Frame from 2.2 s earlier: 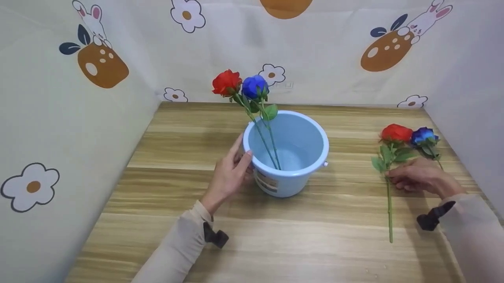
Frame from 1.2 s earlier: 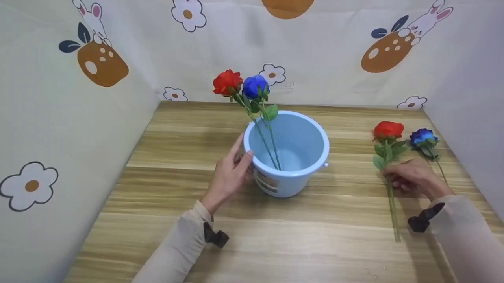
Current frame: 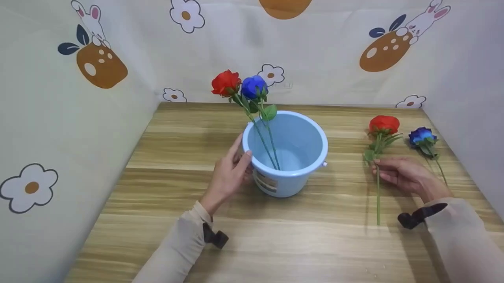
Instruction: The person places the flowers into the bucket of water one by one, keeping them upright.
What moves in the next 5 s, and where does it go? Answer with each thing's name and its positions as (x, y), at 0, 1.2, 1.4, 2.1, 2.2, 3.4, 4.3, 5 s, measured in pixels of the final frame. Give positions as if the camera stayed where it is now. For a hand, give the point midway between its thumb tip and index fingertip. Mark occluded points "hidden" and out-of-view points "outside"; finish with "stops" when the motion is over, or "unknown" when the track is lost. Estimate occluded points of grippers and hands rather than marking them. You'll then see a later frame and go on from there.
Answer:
red rose with leafy stem: (377, 153) (366, 133) (365, 130) (361, 124) (361, 124) (351, 107) (340, 96) (323, 91)
right hand: (372, 163) (361, 146) (359, 143) (354, 133) (353, 132) (345, 114) (325, 111) (310, 118)

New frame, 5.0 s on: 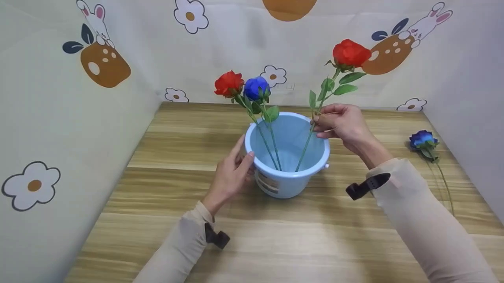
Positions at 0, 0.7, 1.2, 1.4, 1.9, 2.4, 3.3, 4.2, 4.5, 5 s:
red rose with leafy stem: (325, 93) (307, 93) (293, 95) (289, 95) (282, 100) (280, 102) (285, 106) stops
right hand: (312, 120) (298, 119) (288, 122) (285, 124) (281, 131) (280, 133) (289, 128) (324, 113) (334, 119) (354, 135)

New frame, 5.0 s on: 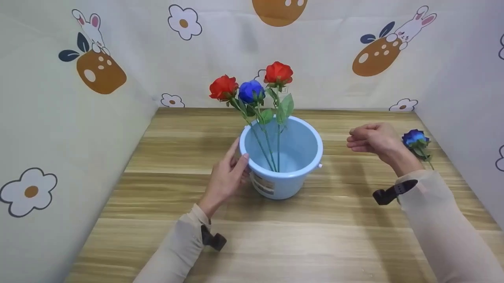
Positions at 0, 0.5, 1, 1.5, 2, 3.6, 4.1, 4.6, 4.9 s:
right hand: (346, 135) (377, 146) (395, 152) (408, 157) (418, 157) (435, 173) unknown

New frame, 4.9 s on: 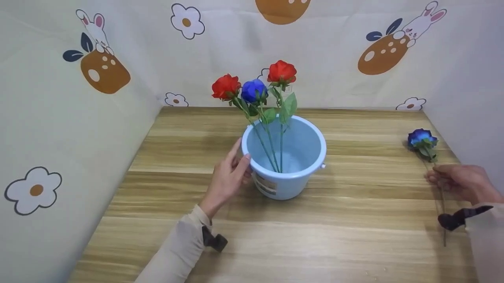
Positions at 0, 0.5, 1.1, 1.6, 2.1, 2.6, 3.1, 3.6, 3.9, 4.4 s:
blue and turquoise rose: (431, 159) (425, 155) (418, 148) (411, 141) (400, 135) (392, 130) (384, 124) (379, 120) (372, 116) (366, 111)
right hand: (431, 171) (424, 166) (413, 158) (406, 150) (394, 144) (387, 139) (381, 132) (375, 126) (370, 122) (362, 116)

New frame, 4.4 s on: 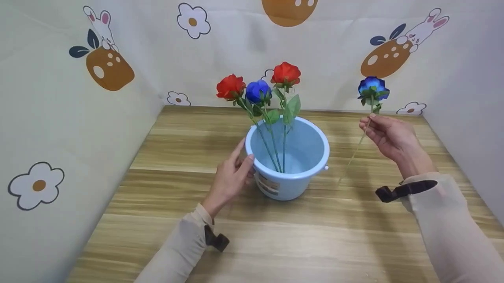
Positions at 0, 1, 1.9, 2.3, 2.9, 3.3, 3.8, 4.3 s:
blue and turquoise rose: (372, 113) (362, 104) (356, 98) (345, 99) (332, 103) (327, 107) (320, 111) (312, 114)
right hand: (365, 118) (357, 106) (346, 105) (337, 109) (324, 115) (320, 118) (313, 123) (306, 126)

